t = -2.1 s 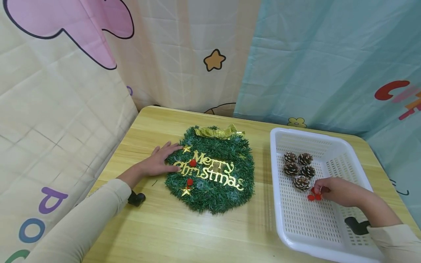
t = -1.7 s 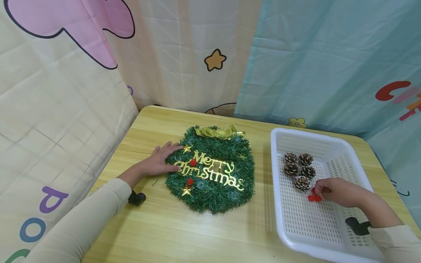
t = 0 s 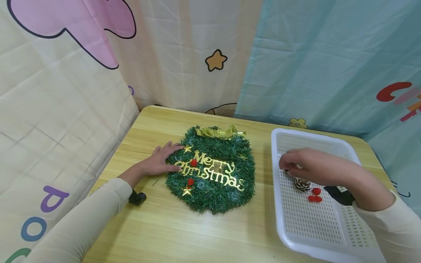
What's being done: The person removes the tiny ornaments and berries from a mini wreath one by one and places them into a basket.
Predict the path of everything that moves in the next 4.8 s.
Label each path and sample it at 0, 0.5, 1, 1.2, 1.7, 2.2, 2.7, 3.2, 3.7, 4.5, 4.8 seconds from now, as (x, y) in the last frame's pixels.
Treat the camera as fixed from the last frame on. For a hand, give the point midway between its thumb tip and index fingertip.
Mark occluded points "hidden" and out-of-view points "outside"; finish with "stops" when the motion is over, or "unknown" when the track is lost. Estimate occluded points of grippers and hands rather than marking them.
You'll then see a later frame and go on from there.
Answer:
right hand: (283, 175) (258, 169) (231, 166) (222, 166) (206, 160) (196, 161) (193, 164) (192, 161) (192, 163) (195, 161) (198, 159)

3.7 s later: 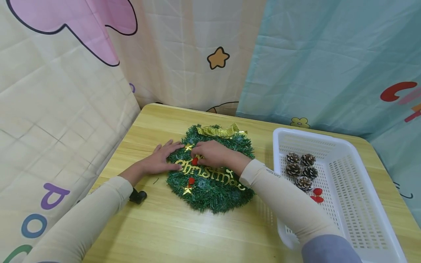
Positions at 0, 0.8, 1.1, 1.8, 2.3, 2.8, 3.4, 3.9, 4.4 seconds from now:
small red berry: (195, 161) (198, 161) (199, 159) (210, 157) (222, 157) (235, 163) (256, 169) (271, 175) (285, 178)
right hand: (193, 162) (196, 160) (199, 158) (209, 157) (222, 159) (234, 166) (257, 172) (271, 178) (286, 180)

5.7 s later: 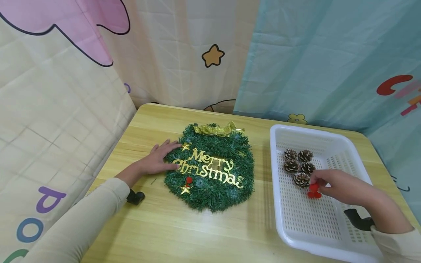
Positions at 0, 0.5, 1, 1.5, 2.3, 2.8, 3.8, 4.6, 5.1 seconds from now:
small red berry: (313, 188) (309, 195) (307, 196) (305, 196) (304, 197) (304, 197) (304, 197) hidden hidden
right hand: (315, 191) (311, 199) (308, 200) (308, 199) (305, 197) (297, 191) (265, 179) (231, 176) (214, 176)

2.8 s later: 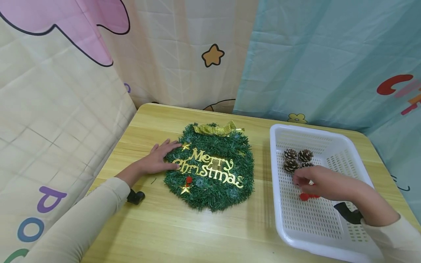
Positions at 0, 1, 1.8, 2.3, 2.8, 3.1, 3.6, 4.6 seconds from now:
right hand: (297, 191) (264, 179) (231, 176) (213, 175) (201, 177) (195, 180) (188, 181) (185, 183)

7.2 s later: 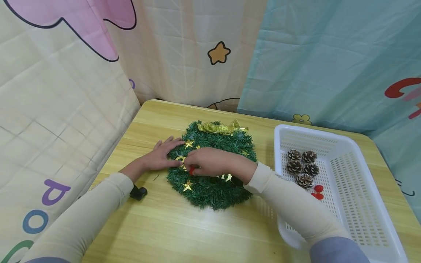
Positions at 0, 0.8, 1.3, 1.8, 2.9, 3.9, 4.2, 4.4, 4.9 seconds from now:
small red berry: (192, 171) (202, 170) (228, 167) (260, 166) (297, 181) (298, 191) stops
right hand: (189, 175) (200, 175) (224, 172) (258, 172) (295, 186) (297, 196) stops

